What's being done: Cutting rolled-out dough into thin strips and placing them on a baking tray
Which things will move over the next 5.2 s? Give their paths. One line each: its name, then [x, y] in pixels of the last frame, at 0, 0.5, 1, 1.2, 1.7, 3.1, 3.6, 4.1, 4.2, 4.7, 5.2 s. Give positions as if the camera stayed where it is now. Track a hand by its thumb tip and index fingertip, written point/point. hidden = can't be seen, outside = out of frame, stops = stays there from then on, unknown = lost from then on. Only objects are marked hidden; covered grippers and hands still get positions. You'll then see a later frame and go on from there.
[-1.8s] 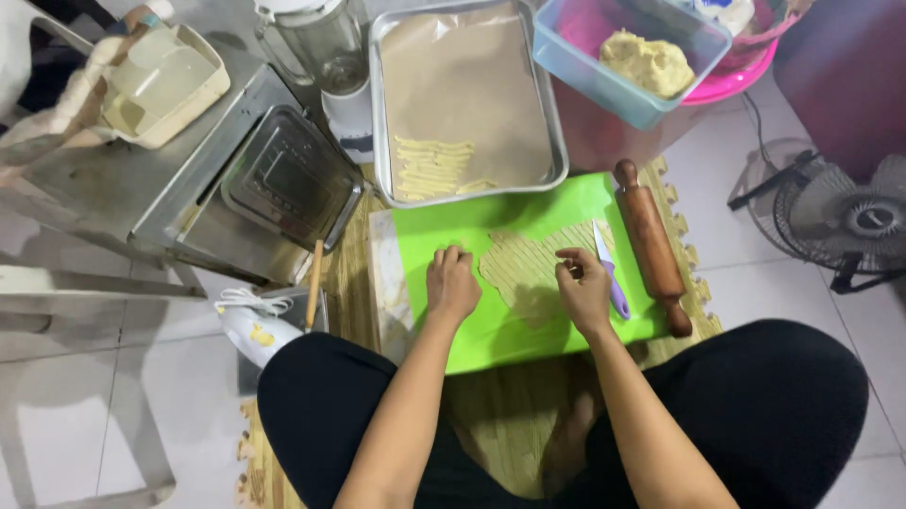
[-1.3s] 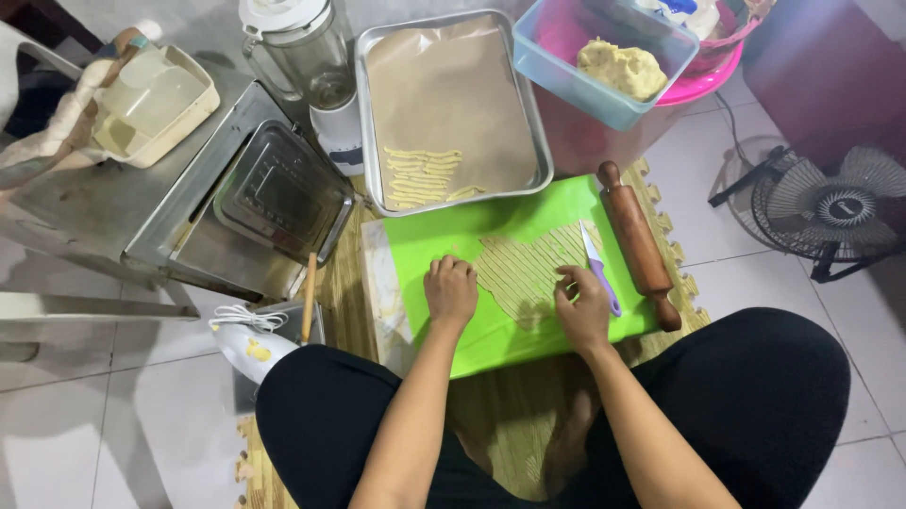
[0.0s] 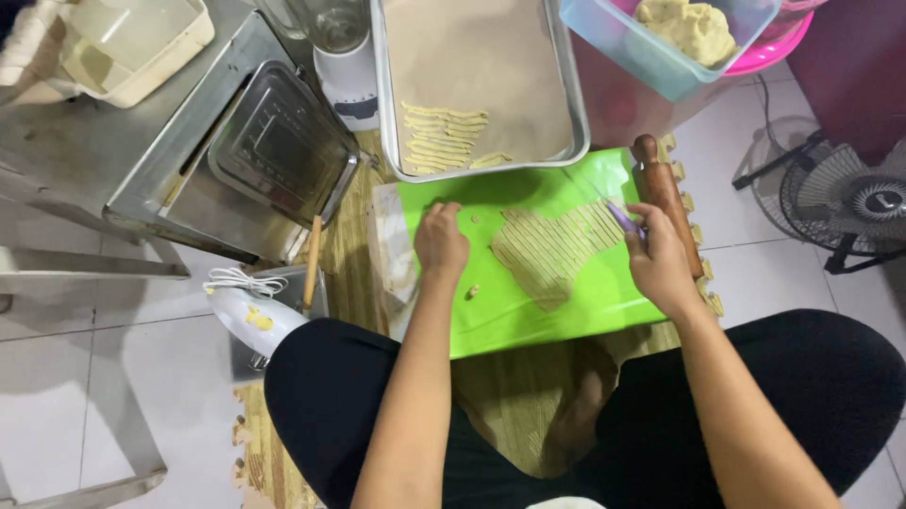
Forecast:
purple-handled knife: [609, 206] [571, 224] [583, 227] [584, 227] [581, 224] [559, 237] [562, 229] [574, 218] [574, 218] [556, 228] [554, 231]
left hand: [448, 226]/[458, 211] [472, 226]/[475, 228] [477, 294]/[480, 290] [479, 291]/[482, 287] [472, 243]/[473, 244] [502, 286]/[479, 216] stops
right hand: [624, 238]/[626, 209] [589, 247]/[588, 221] [597, 250]/[598, 225] [596, 251]/[597, 226] [595, 249]/[594, 227] [587, 231]/[568, 236] [590, 218]/[569, 226] [602, 207]/[582, 215] [603, 205]/[585, 213] [587, 218]/[567, 228] [581, 221]/[563, 231]

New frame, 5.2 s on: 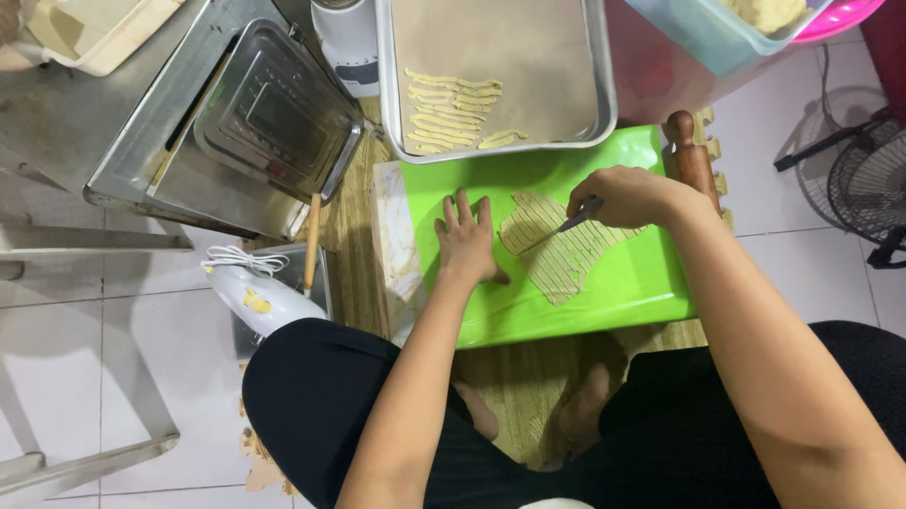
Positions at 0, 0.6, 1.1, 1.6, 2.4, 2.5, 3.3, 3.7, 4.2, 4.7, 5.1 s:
purple-handled knife: [562, 228] [614, 177] [615, 180] [646, 184] stops
thin dough strip: hidden [506, 232] [509, 234] [534, 238] [522, 185] [520, 171] [491, 126] [492, 128] [490, 131] [499, 128] [496, 123]
left hand: [499, 280]/[485, 202] [497, 235]/[494, 229] [501, 241]/[497, 240] [529, 238]/[527, 237] [517, 177]/[507, 177] [515, 165]/[504, 165] [479, 127]/[475, 123] [480, 129]/[474, 129] [473, 133]/[468, 128] stops
right hand: [594, 214]/[573, 224] [630, 204]/[624, 186] [628, 206]/[626, 190] [564, 227]/[543, 218] [531, 192]/[526, 190] [533, 176]/[527, 176] [506, 117]/[515, 123] [507, 116]/[517, 124] [505, 116]/[528, 115] [522, 108]/[546, 117] [516, 114]/[537, 114]

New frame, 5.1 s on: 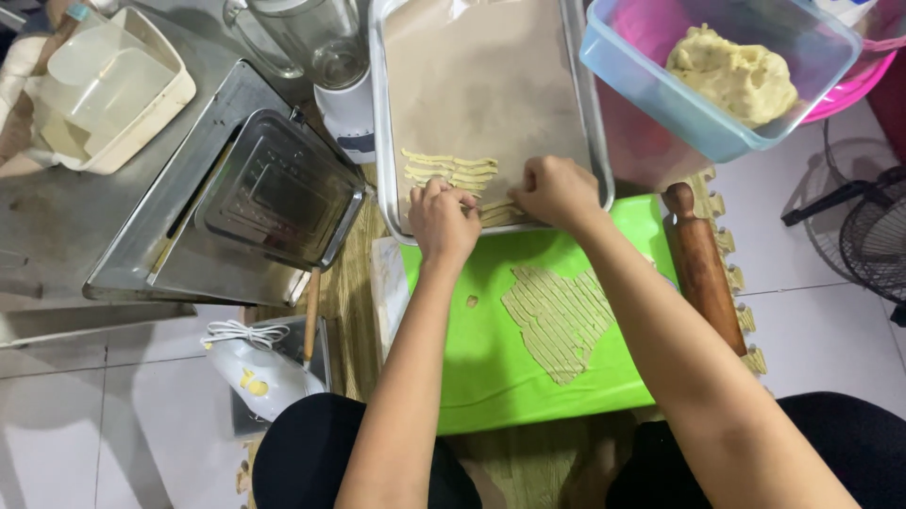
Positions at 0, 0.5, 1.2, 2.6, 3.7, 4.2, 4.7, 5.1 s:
thin dough strip: hidden hidden hidden [539, 325] [497, 195] [498, 199] stops
left hand: [471, 213]/[472, 210] [465, 202]/[465, 198] [494, 317]/[502, 303] [530, 313]/[529, 306] [492, 198]/[489, 191] [483, 204]/[482, 197] stops
right hand: [515, 199]/[536, 197] [499, 201]/[520, 200] [560, 228]/[569, 240] [544, 304]/[528, 302] [507, 203]/[516, 206] [512, 193]/[523, 199] [509, 195]/[523, 200] [512, 200]/[534, 198]

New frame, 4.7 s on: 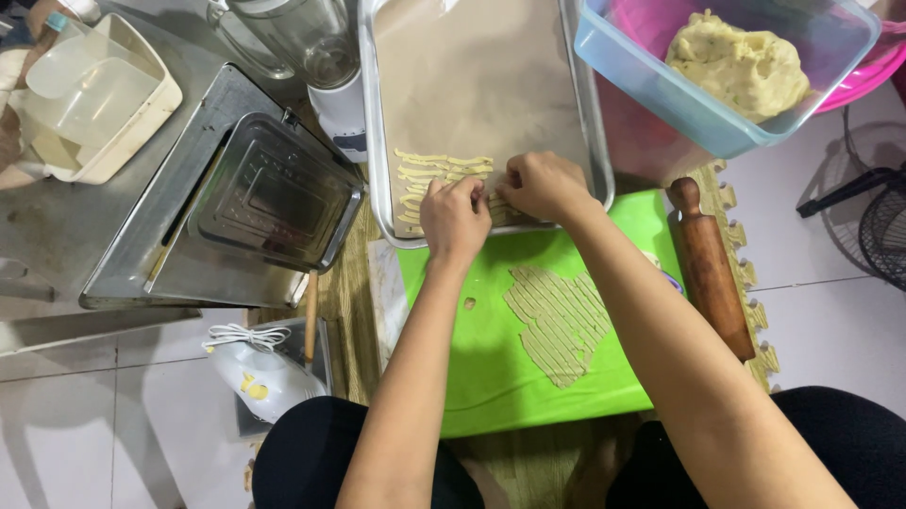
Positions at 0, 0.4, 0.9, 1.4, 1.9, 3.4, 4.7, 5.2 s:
thin dough strip: [515, 305] [515, 305] [515, 305] [515, 305] hidden [529, 287] [500, 188] [501, 188]
left hand: [482, 201]/[482, 192] [478, 202]/[479, 195] [438, 206]/[455, 196] [473, 281]/[487, 281] [509, 314]/[513, 309] [523, 302]/[533, 291] [481, 216]/[496, 193] [483, 211]/[494, 201]
right hand: [508, 188]/[523, 194] [511, 193]/[534, 191] [522, 185]/[512, 182] [520, 211]/[492, 202] [547, 240]/[537, 220] [554, 303]/[534, 301] [512, 185]/[522, 186] [514, 185]/[524, 185]

